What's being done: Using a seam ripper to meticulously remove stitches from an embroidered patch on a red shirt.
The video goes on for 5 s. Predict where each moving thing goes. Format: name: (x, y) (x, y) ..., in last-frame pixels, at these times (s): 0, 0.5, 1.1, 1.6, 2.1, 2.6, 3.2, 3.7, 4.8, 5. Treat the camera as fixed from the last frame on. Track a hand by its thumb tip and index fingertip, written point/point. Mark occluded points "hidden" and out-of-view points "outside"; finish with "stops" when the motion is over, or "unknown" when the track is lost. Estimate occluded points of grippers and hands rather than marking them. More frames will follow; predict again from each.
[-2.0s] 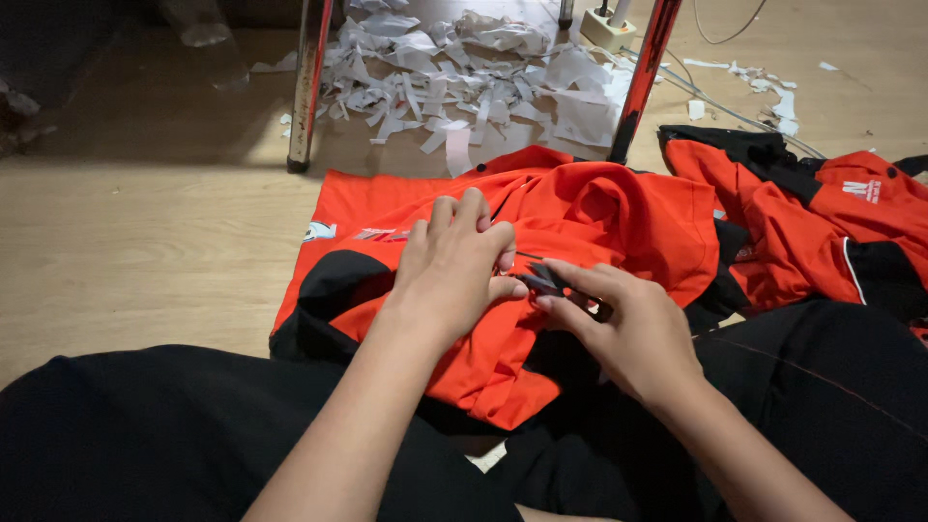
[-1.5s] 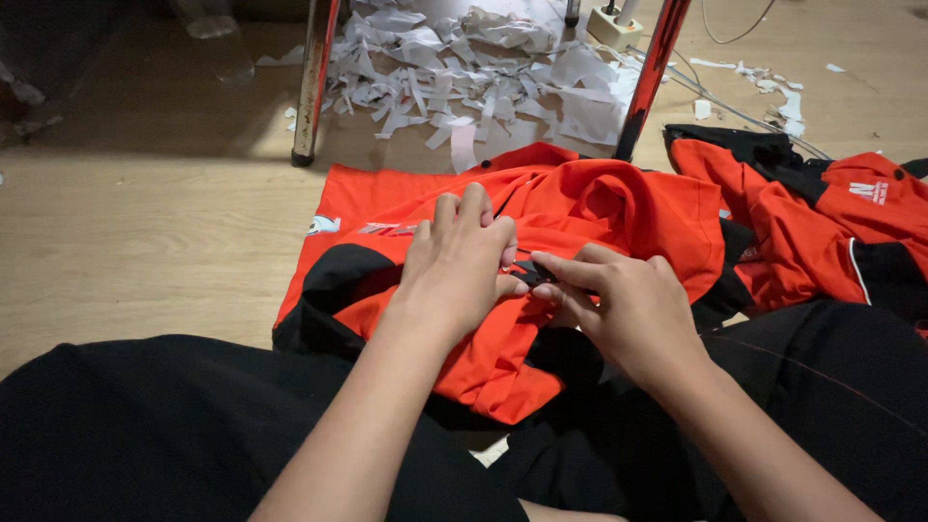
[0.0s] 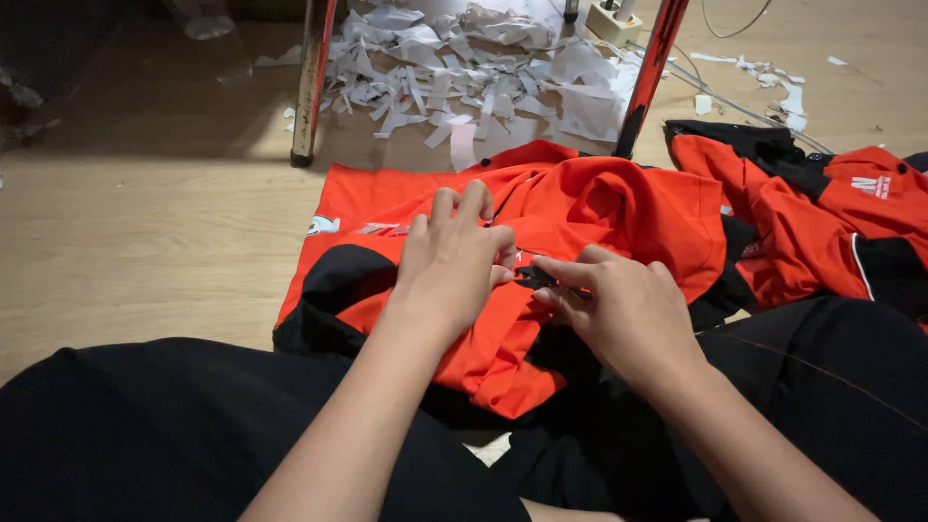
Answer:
red and black embroidered polo shirt: (525, 244) (531, 246) (528, 245) (523, 248) (516, 245) (514, 244) (512, 246) (514, 251) (509, 261) (510, 261)
small black thread snips: (539, 277) (543, 281) (537, 281) (549, 276) (524, 270) (512, 275) (513, 275) (565, 296) (537, 345) (523, 333)
left hand: (504, 275)/(496, 267) (511, 272)/(503, 267) (509, 266)/(497, 265) (526, 311)/(486, 268) (501, 288)/(500, 276) (494, 289)/(503, 282) (494, 293)/(506, 291) (515, 283)/(515, 296) (461, 270)/(474, 293) (438, 262)/(457, 281)
right hand: (549, 297)/(538, 264) (546, 296)/(541, 268) (543, 291)/(534, 271) (545, 290)/(540, 263) (531, 280)/(522, 258) (523, 287)/(513, 260) (532, 283)/(515, 266) (538, 300)/(546, 280) (535, 360)/(531, 338) (517, 340)/(508, 322)

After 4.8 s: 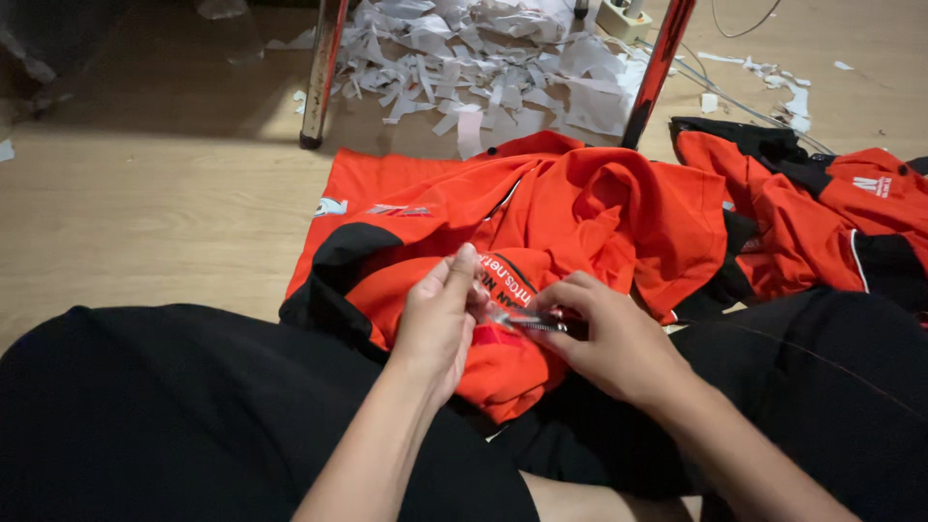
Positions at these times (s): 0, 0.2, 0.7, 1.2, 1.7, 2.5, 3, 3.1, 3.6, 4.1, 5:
small black thread snips: (539, 322) (527, 308) (489, 305) (479, 305) (534, 301) (614, 278) (614, 281) (615, 283) (612, 282) (593, 295) (554, 322)
left hand: (468, 246)/(479, 270) (445, 237)/(463, 258) (439, 244)/(461, 263) (441, 245)/(458, 262) (486, 304)/(480, 317) (525, 309)/(515, 280) (490, 293)/(488, 292) (483, 303)/(482, 297) (518, 311)/(520, 309) (533, 319)/(525, 338) (537, 313)/(534, 334)
right hand: (537, 336)/(534, 315) (521, 314)/(512, 298) (503, 306)/(494, 301) (497, 306)/(486, 307) (499, 347)/(522, 287) (586, 264)/(573, 258) (585, 276)/(566, 281) (583, 278)/(568, 282) (581, 280)/(564, 282) (562, 269)/(547, 287) (560, 336)/(549, 321)

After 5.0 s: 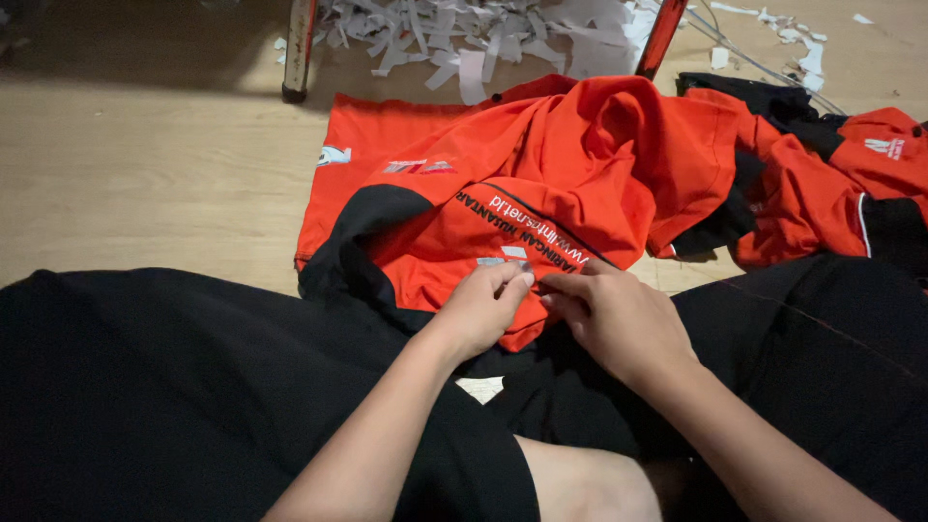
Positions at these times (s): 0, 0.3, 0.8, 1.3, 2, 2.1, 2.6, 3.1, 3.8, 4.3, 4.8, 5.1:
small black thread snips: (545, 287) (550, 289) (558, 281) (572, 282) (556, 291) (554, 291) (574, 294) (568, 263) hidden hidden hidden hidden
left hand: (529, 278)/(525, 299) (528, 278)/(523, 300) (520, 265)/(530, 284) (543, 297)/(528, 303) (536, 283)/(522, 299) (536, 284)/(533, 296) (529, 262)/(528, 274) (492, 287)/(483, 296) (457, 273)/(449, 284) (477, 264)/(483, 239) (473, 261)/(469, 261) (497, 263)/(482, 251)
right hand: (552, 302)/(541, 286) (560, 299)/(542, 288) (562, 294)/(552, 273) (565, 283)/(558, 269) (549, 299)/(547, 277) (557, 299)/(543, 283) (569, 293)/(557, 288) (541, 263)/(530, 268) (539, 256)/(525, 277) (535, 247)/(526, 292) (549, 246)/(528, 275) (558, 241)/(530, 268)

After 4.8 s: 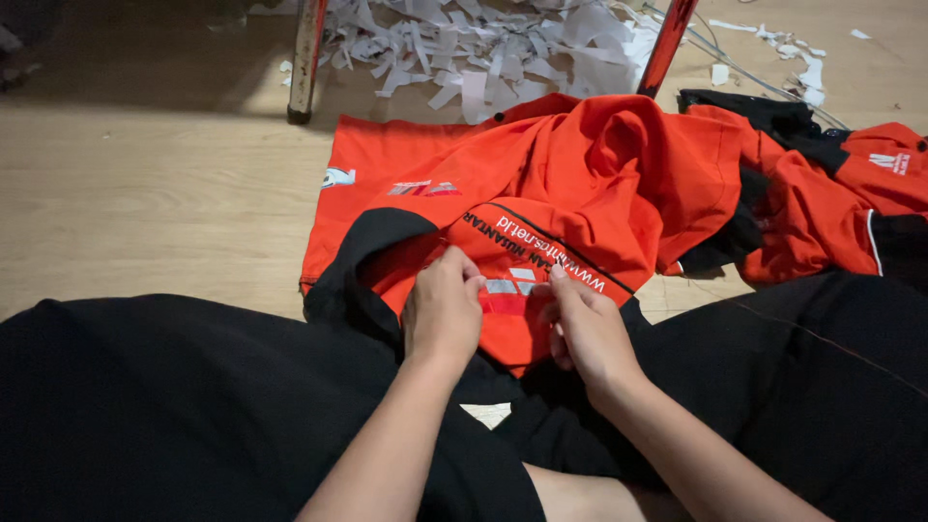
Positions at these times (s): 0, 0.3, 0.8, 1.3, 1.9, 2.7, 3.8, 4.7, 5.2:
small black thread snips: hidden hidden hidden (531, 285) (512, 278) (538, 282) (516, 282) (555, 281) (593, 284)
left hand: (476, 282)/(473, 283) (500, 285)/(486, 273) (511, 276)/(505, 278) (491, 267)/(490, 270) (495, 261)/(488, 263) (499, 288)/(485, 267) (501, 274)/(497, 276) (481, 325)/(453, 269) (533, 330)/(540, 281)
right hand: (553, 267)/(532, 296) (562, 262)/(534, 289) (558, 266)/(533, 291) (530, 288)/(523, 280) (525, 304)/(510, 271) (537, 300)/(538, 263) (528, 299)/(515, 277) (533, 296)/(523, 300) (584, 274)/(567, 255)

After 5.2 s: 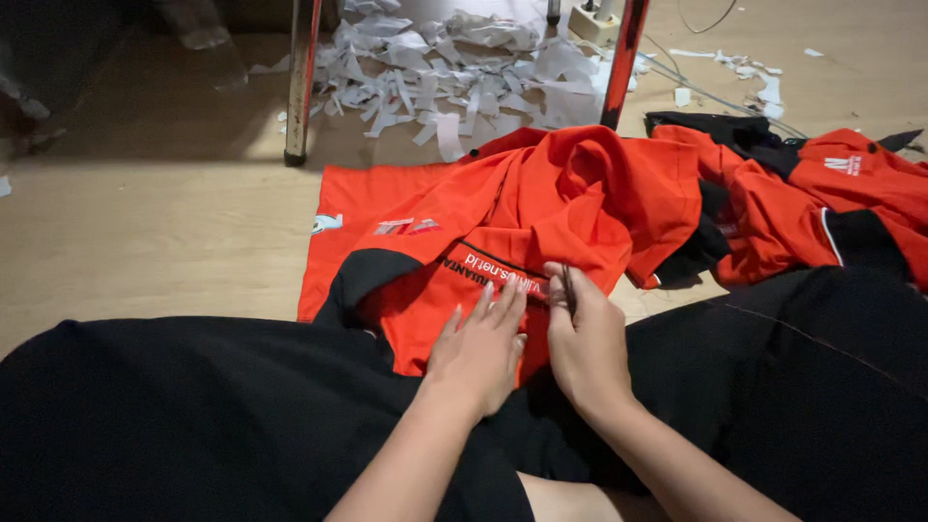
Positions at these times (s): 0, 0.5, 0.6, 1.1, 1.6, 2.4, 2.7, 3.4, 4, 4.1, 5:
small black thread snips: (568, 290) (580, 287) (567, 285) (561, 292) (527, 290) (515, 291) (519, 295) (513, 294) (517, 284) stops
left hand: (517, 339)/(523, 292) (506, 323)/(509, 314) (507, 306)/(507, 286) (511, 318)/(482, 258) (491, 299)/(489, 285) (491, 304)/(484, 290) (491, 304)/(484, 291) (490, 305)/(478, 292) (498, 284)/(491, 283) stops
right hand: (557, 280)/(543, 264) (557, 284)/(544, 279) (549, 285)/(537, 261) (551, 296)/(555, 259) (542, 303)/(528, 286) (531, 293)/(517, 292) (537, 300)/(519, 294) (533, 297)/(514, 295) (532, 297)/(521, 278) (530, 292)/(519, 274) (523, 298)/(511, 277)

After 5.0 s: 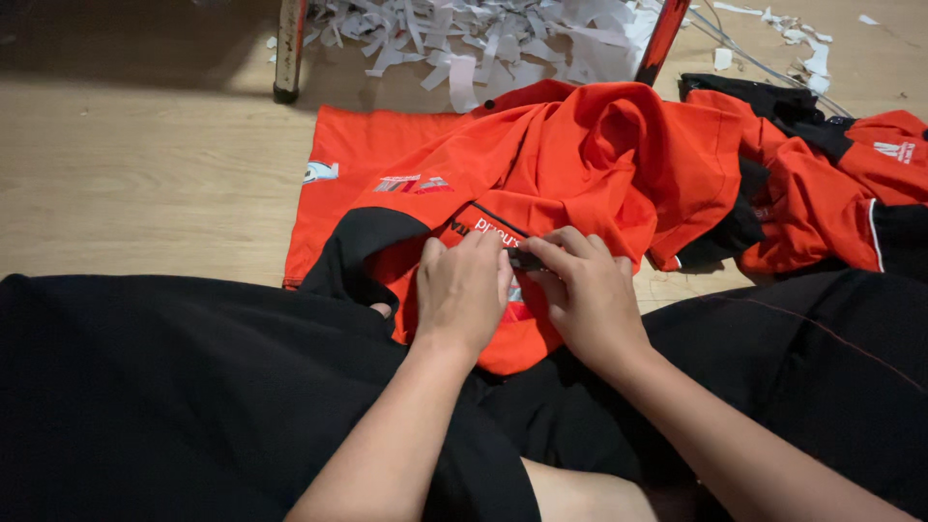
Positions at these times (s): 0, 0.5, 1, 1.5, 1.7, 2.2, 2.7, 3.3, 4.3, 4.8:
small black thread snips: (528, 261) (521, 263) (522, 261) (519, 265) (520, 266) (563, 266) (611, 247) (654, 241) (523, 268) (521, 271)
left hand: (503, 259)/(496, 259) (501, 262)/(493, 267) (500, 257)/(491, 264) (502, 257)/(493, 266) (504, 258)/(494, 265) (517, 262)/(481, 269) (483, 275)/(446, 223) (494, 270)/(416, 198) (507, 285)/(498, 247) (506, 286)/(499, 246)
right hand: (534, 277)/(523, 253) (535, 269)/(516, 258) (532, 279)/(517, 253) (524, 279)/(511, 255) (532, 276)/(513, 262) (541, 270)/(553, 233) (570, 268)/(577, 259) (608, 246)/(602, 248) (526, 282)/(521, 259) (527, 282)/(522, 265)

